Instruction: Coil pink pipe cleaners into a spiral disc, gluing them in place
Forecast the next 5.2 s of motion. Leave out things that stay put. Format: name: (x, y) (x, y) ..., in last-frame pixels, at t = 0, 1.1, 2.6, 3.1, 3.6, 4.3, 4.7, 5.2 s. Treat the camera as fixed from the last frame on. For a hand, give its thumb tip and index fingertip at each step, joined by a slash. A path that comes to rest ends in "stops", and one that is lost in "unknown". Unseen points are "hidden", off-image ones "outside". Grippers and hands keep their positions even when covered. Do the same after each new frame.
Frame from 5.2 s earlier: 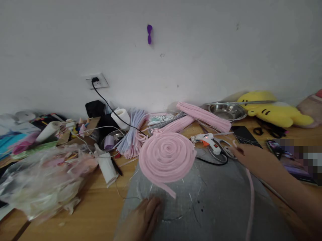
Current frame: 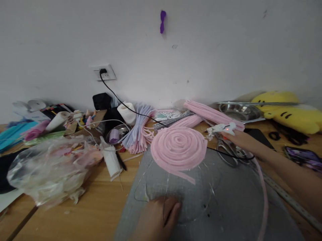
single pink pipe cleaner: (265, 189) (265, 189) (265, 189) (266, 189) (283, 157) (254, 140) (248, 144) (239, 146)
left hand: (176, 203)/(175, 217) (179, 212)/(179, 218) (174, 206)/(173, 215) (161, 215)/(159, 199) (175, 186)/(172, 162) (175, 170)/(177, 166) stops
right hand: (221, 130)/(223, 138) (203, 187)/(220, 207) (221, 193)/(235, 206) (258, 227)/(259, 240) (249, 191)/(234, 186) (218, 176)/(211, 177) (209, 171)/(205, 174) (215, 168)/(209, 179)

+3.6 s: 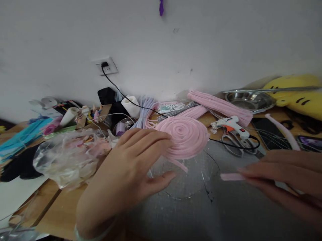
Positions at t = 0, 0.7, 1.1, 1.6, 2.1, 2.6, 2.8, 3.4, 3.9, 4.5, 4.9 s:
pink spiral disc on wire frame: (182, 137) (183, 141) (182, 142) (182, 142) (181, 143) (181, 143) (182, 143) (180, 142) stops
single pink pipe cleaner: (292, 142) (256, 124) (250, 128) (241, 131) (247, 132) (246, 132) (247, 133) (238, 132) (236, 150) (223, 134) (218, 138)
left hand: (176, 171)/(174, 149) (177, 156)/(178, 153) (174, 157)/(178, 153) (176, 158)/(179, 152) (176, 158)/(179, 152) (179, 158)/(180, 153) (181, 159)/(180, 153) (180, 156)/(182, 142) (179, 157)/(181, 143) (178, 158)/(181, 144) (179, 160)/(182, 145)
right hand: (251, 175)/(235, 171) (219, 162)/(213, 163) (211, 157)/(207, 160) (217, 155)/(211, 165) (216, 157)/(206, 162) (217, 156)/(205, 161) (219, 156)/(205, 161) (216, 157)/(203, 159) (219, 153)/(220, 144) (231, 138)/(218, 131) (215, 135)/(208, 135)

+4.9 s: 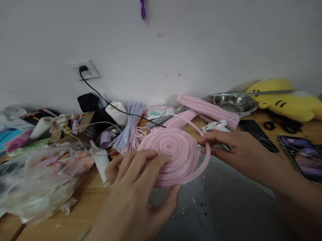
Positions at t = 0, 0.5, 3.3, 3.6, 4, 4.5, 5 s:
single pink pipe cleaner: (208, 149) (206, 148) (226, 164) (207, 180) (202, 172) (200, 171) (200, 168)
left hand: (167, 180)/(169, 162) (166, 179)/(171, 160) (170, 175)/(174, 156) (168, 176)/(172, 156) (168, 181)/(171, 159) (168, 174)/(171, 155) (166, 172)/(169, 151)
right hand: (205, 145)/(198, 146) (204, 144)/(201, 148) (243, 162)/(226, 164) (226, 184)/(212, 186) (213, 173)/(208, 176) (207, 171)/(203, 173) (202, 169)/(203, 170)

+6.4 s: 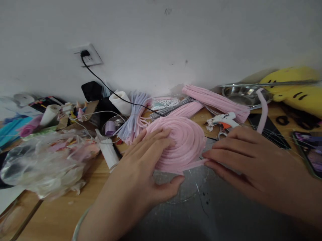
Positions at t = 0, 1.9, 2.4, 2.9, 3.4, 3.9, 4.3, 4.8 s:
pink spiral disc on wire frame: (175, 143) (174, 142) (174, 143) (176, 144) (178, 145) (181, 147) stops
single pink pipe cleaner: (202, 163) (241, 163) (229, 178) (236, 143) (203, 126) (193, 122) (189, 120) (199, 127)
left hand: (172, 168)/(174, 141) (171, 164)/(178, 144) (171, 164)/(179, 145) (170, 165)/(179, 147) (172, 166)/(182, 149) stops
right hand: (212, 161)/(208, 164) (252, 179)/(233, 148) (236, 170)/(224, 167) (241, 147)/(223, 141) (198, 120)/(187, 120) (187, 120)/(179, 121) (177, 117)/(171, 125) (156, 117)/(158, 127)

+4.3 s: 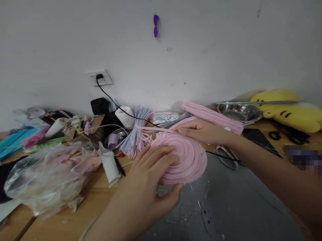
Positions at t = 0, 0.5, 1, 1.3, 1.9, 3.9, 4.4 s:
pink spiral disc on wire frame: (178, 157) (180, 158) (179, 156) (179, 156) (178, 156) (173, 149) (174, 150)
single pink pipe cleaner: (187, 135) (196, 141) (198, 142) (200, 143) hidden hidden hidden
left hand: (171, 179)/(181, 161) (173, 179)/(183, 161) (173, 178)/(182, 160) (174, 176)/(181, 159) (174, 176)/(180, 155) (170, 168)/(172, 150) (170, 169)/(172, 151)
right hand: (177, 132)/(172, 139) (159, 132)/(160, 141) unknown

